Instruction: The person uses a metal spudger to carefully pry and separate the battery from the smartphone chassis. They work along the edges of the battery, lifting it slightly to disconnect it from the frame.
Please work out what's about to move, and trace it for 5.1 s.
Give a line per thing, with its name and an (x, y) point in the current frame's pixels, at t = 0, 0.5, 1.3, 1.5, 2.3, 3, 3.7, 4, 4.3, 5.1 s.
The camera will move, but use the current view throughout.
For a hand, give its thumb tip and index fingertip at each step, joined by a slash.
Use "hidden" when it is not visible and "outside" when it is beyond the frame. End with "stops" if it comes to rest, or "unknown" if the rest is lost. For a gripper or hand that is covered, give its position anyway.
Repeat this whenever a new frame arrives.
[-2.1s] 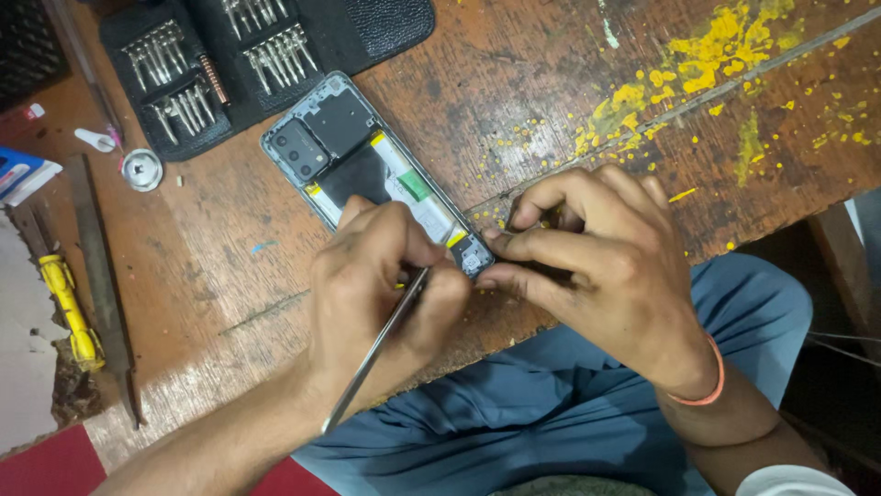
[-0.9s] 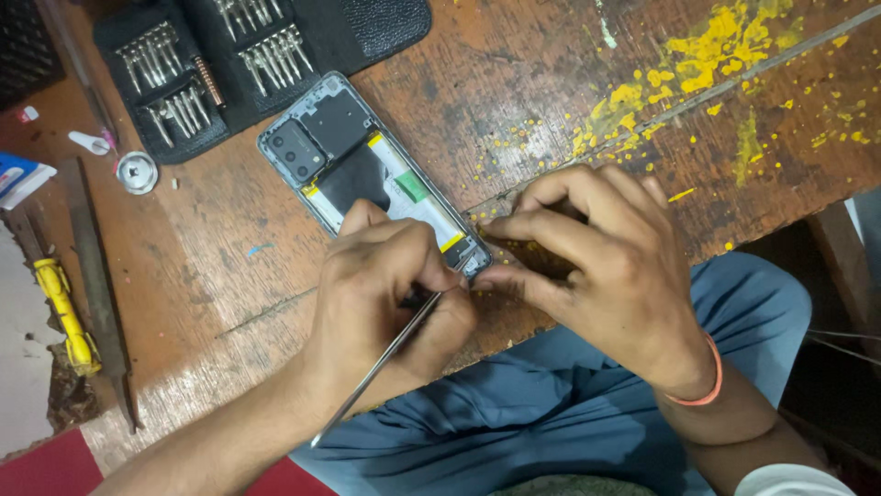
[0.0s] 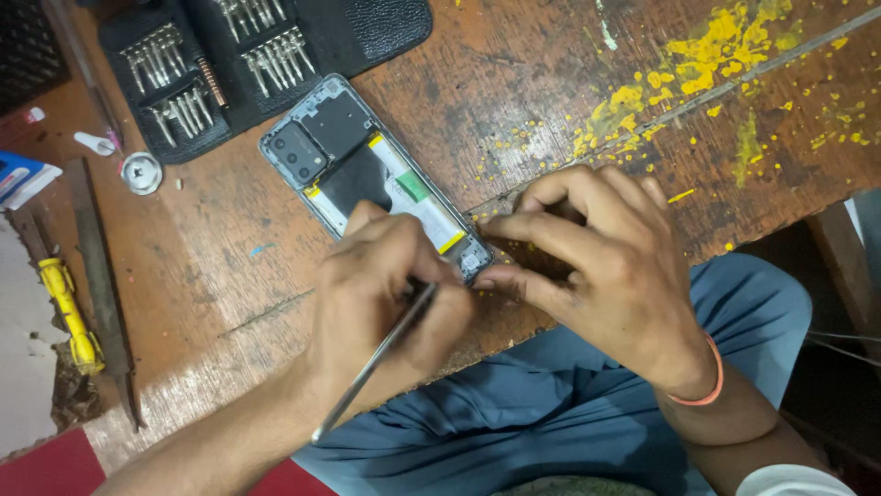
left hand: (451, 278)/(429, 283) (454, 283)/(429, 285) (460, 292)/(438, 299) (462, 292)/(438, 301) (457, 295)/(435, 302) (457, 296)/(435, 303) (462, 290)/(440, 301) (458, 274)/(437, 286) (462, 289)/(441, 296) (457, 295)/(439, 302)

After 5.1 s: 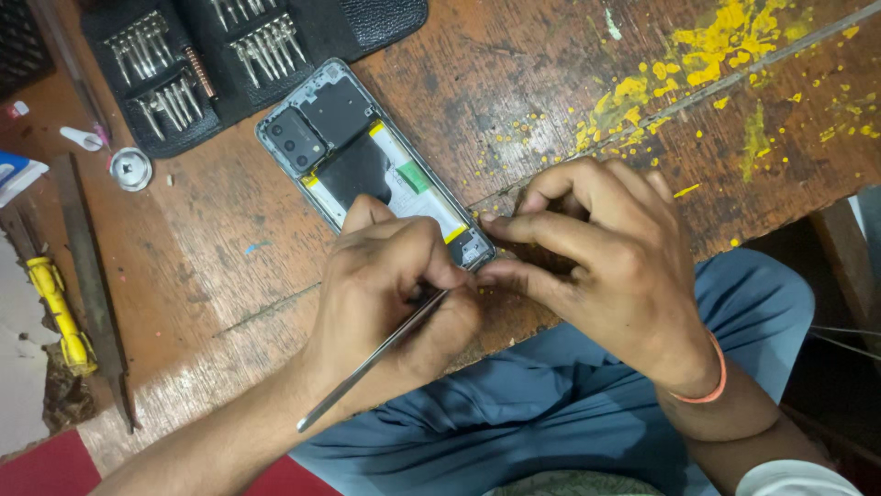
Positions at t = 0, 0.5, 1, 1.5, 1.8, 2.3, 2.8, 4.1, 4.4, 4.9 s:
metal tweezers: (383, 347) (379, 334) (366, 338) (374, 338) (378, 346) (385, 366) (363, 287) (352, 289) (349, 283) (356, 288)
left hand: (456, 291)/(438, 299) (459, 290)/(441, 288) (442, 285)/(427, 287) (446, 286)/(428, 285) (439, 278)/(420, 280) (465, 335)/(442, 326) (421, 238)/(399, 238) (419, 254)/(402, 244) (417, 245)/(394, 234) (427, 253)/(406, 243)
right hand: (485, 280)/(497, 228) (492, 275)/(498, 232) (507, 249)/(525, 232) (599, 191)/(616, 185) (490, 280)/(491, 212) (500, 298)/(509, 267) (494, 256)/(502, 197) (482, 282)/(485, 212) stops

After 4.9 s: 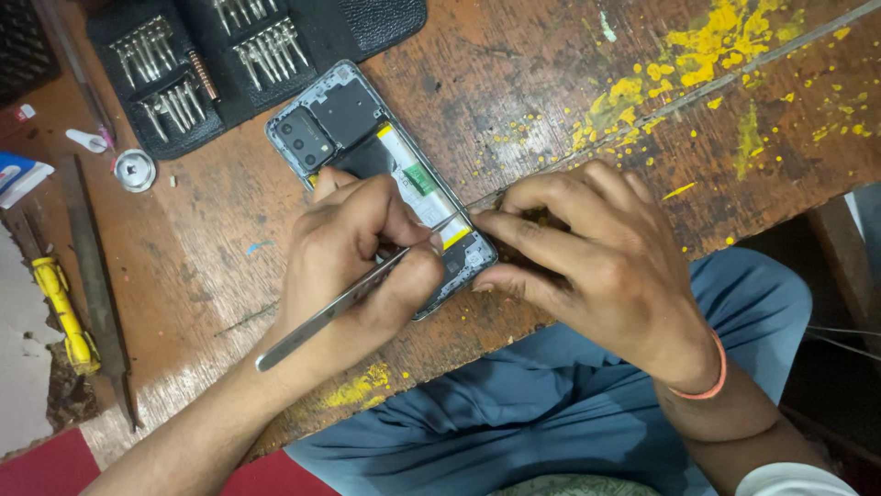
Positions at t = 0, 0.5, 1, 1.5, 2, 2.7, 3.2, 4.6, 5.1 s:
metal tweezers: (355, 292) (363, 380) (342, 327) (363, 319) (364, 318) (360, 317) (350, 318) (351, 297) (357, 305)
left hand: (425, 258)/(405, 248) (448, 295)/(437, 316) (421, 292)/(412, 279) (435, 282)/(416, 276) (438, 288)/(415, 275) (435, 286)/(416, 273) (432, 285)/(416, 273) (436, 265)/(408, 252) (425, 271)/(408, 257)
right hand: (482, 288)/(483, 220) (492, 289)/(491, 221) (539, 222)/(556, 184) (485, 288)/(490, 268) (507, 234)/(546, 226) (481, 282)/(491, 221) (481, 281)/(488, 222) (476, 244)/(494, 232) (613, 168)/(601, 136)

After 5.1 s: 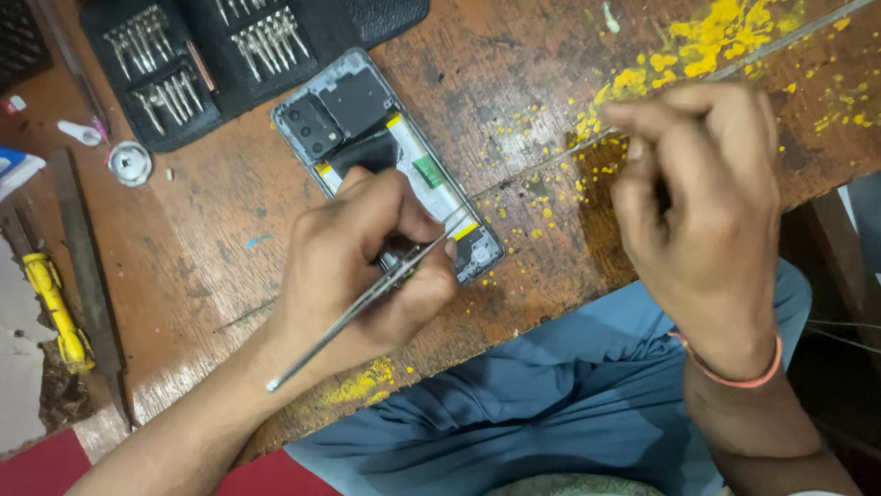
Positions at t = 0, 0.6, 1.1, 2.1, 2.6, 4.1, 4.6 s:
metal tweezers: (368, 298) (371, 325) (410, 314) (411, 282) (419, 281) (380, 290) (381, 294)
smartphone with exposed battery: (387, 175) (387, 175) (409, 215) (418, 250) stops
left hand: (437, 263)/(420, 249) (448, 288)/(421, 284) (492, 297)/(472, 281) (487, 236)/(465, 232) (497, 240)/(480, 232) (472, 228)/(447, 220) (474, 228)/(448, 227)
right hand: (628, 159)/(617, 125) (482, 288)/(502, 222) (541, 214)/(534, 159) (533, 330)/(548, 165) (534, 325)/(545, 193) stops

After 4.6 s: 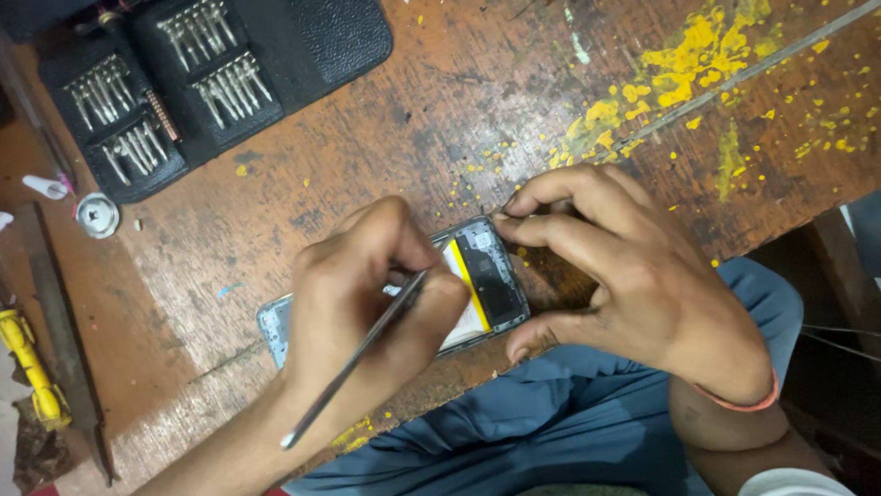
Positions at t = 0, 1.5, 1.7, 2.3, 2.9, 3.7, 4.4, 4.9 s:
metal tweezers: (362, 347) (368, 352) (378, 347) (389, 334) (392, 339) (391, 329) stops
left hand: (449, 274)/(423, 277) (447, 274)/(422, 280) (444, 276)/(418, 277) (468, 277)/(443, 274) stops

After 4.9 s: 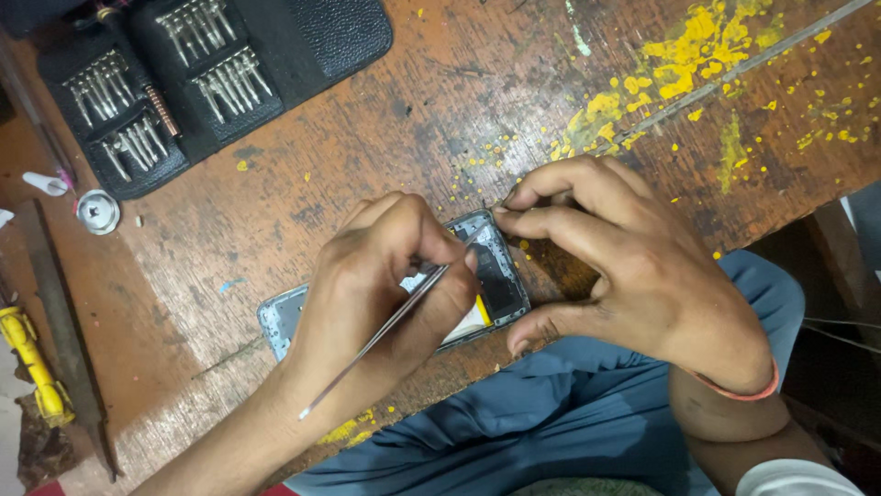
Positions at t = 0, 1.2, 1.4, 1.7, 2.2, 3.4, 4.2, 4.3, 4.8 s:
right hand: (516, 347)/(511, 227) (518, 350)/(513, 227) (518, 348)/(513, 227) (518, 349)/(513, 225) (518, 349)/(513, 222) (518, 352)/(508, 216) (516, 357)/(484, 216) (512, 353)/(494, 203) (510, 350)/(492, 204)

